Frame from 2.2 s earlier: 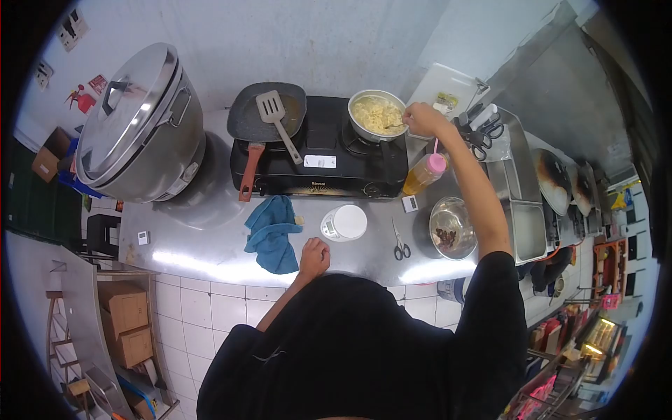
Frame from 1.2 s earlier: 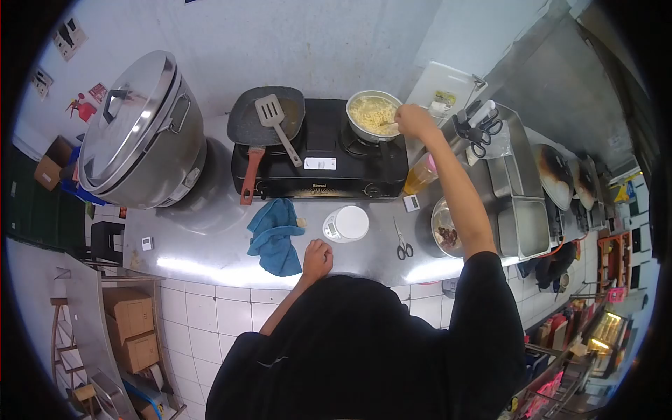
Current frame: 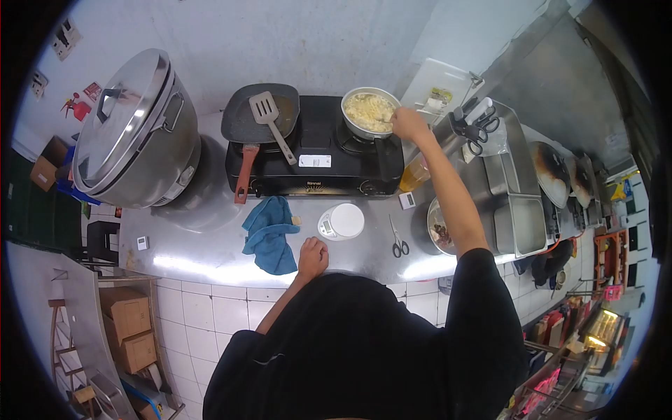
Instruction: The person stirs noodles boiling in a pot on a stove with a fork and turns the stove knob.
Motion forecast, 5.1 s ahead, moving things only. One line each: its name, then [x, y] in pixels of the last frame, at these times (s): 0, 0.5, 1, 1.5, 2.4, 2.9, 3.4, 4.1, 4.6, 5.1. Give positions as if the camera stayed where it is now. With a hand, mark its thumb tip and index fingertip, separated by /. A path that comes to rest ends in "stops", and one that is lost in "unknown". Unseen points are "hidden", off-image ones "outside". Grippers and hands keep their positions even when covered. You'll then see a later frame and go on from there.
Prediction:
metal fork: [386, 121] [388, 124] [387, 120] [395, 120] [376, 112] [375, 108] [382, 115] stops
right hand: [394, 119]/[396, 120] [397, 125]/[397, 126] [394, 115]/[396, 119] [403, 119]/[405, 122] [382, 114]/[381, 113] [382, 115]/[381, 110] [392, 124]/[389, 119] stops

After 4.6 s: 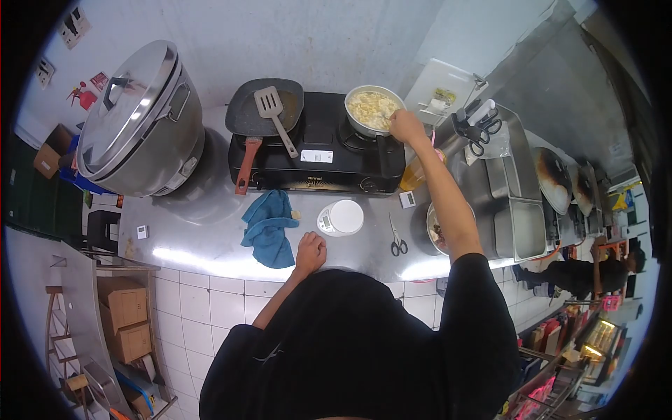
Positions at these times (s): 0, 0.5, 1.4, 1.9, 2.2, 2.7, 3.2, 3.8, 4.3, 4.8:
metal fork: [387, 119] [385, 117] [385, 117] [384, 117] [383, 117] [383, 96] [384, 113] [382, 118] [383, 103] [393, 115]
right hand: [395, 124]/[392, 120] [394, 121]/[392, 120] [393, 121]/[391, 120] [393, 121]/[391, 120] [392, 120]/[391, 121] [392, 98]/[392, 99] [393, 109]/[395, 111] [389, 118]/[388, 118] [391, 105]/[391, 105] [400, 114]/[402, 115]

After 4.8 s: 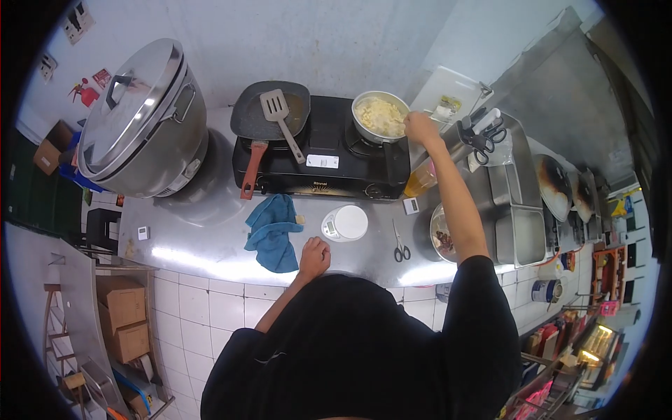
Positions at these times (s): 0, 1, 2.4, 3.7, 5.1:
metal fork: [400, 122] [396, 120] [400, 122] [384, 119] [399, 110]
right hand: [406, 121]/[408, 122] [404, 120]/[404, 121] [412, 124]/[410, 124] [394, 117]/[393, 117] [407, 114]/[406, 114]

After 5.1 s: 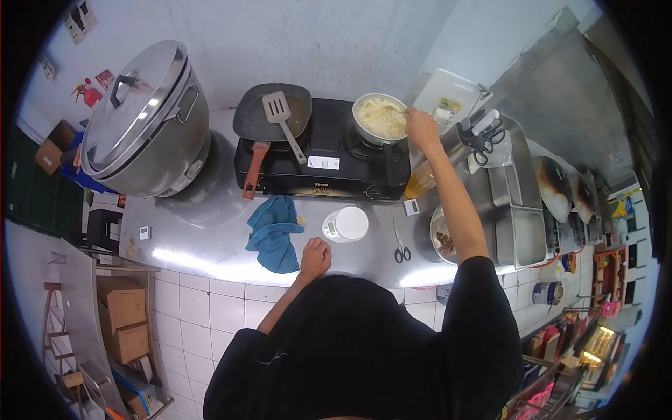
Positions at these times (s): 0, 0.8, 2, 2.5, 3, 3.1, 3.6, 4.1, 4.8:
metal fork: [399, 111] [398, 122] [398, 129] [399, 112] [396, 119] [401, 113] [405, 110] [398, 122] [390, 132]
right hand: [407, 116]/[406, 115] [409, 124]/[407, 125] [406, 126]/[405, 129] [405, 115]/[406, 115] [405, 122]/[405, 122] [410, 119]/[409, 119] [411, 115]/[411, 113] [411, 122]/[409, 121] [398, 133]/[395, 132]

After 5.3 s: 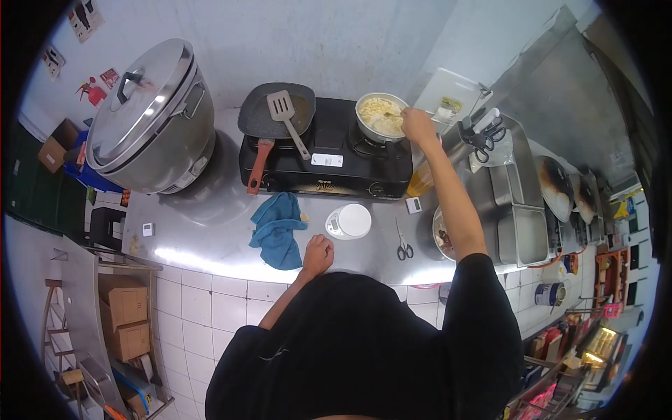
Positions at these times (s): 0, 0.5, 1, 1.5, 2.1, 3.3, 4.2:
metal fork: [395, 114] [404, 122] [395, 130] [393, 128] [396, 110] [399, 131] [397, 135]
right hand: [404, 116]/[403, 116] [412, 122]/[412, 123] [404, 128]/[403, 128] [400, 132]/[400, 130] [404, 111]/[403, 110] [406, 133]/[404, 133] [405, 138]/[402, 136]

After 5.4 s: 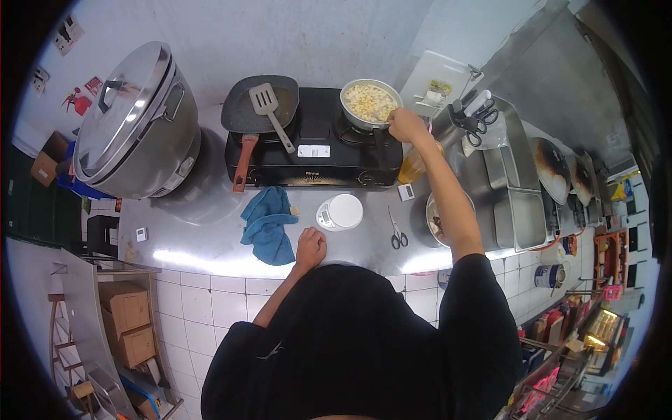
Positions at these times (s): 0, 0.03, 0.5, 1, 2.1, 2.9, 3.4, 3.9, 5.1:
metal fork: [385, 122] [385, 122] [384, 122] [384, 121] [389, 118] [394, 138] [427, 157] [432, 157] [388, 106]
right hand: [394, 124]/[390, 123] [394, 123]/[390, 123] [394, 124]/[390, 123] [393, 124]/[389, 122] [399, 120]/[396, 117] [410, 160]/[404, 156] [425, 181]/[417, 178] [434, 180]/[425, 181] [407, 107]/[399, 102]

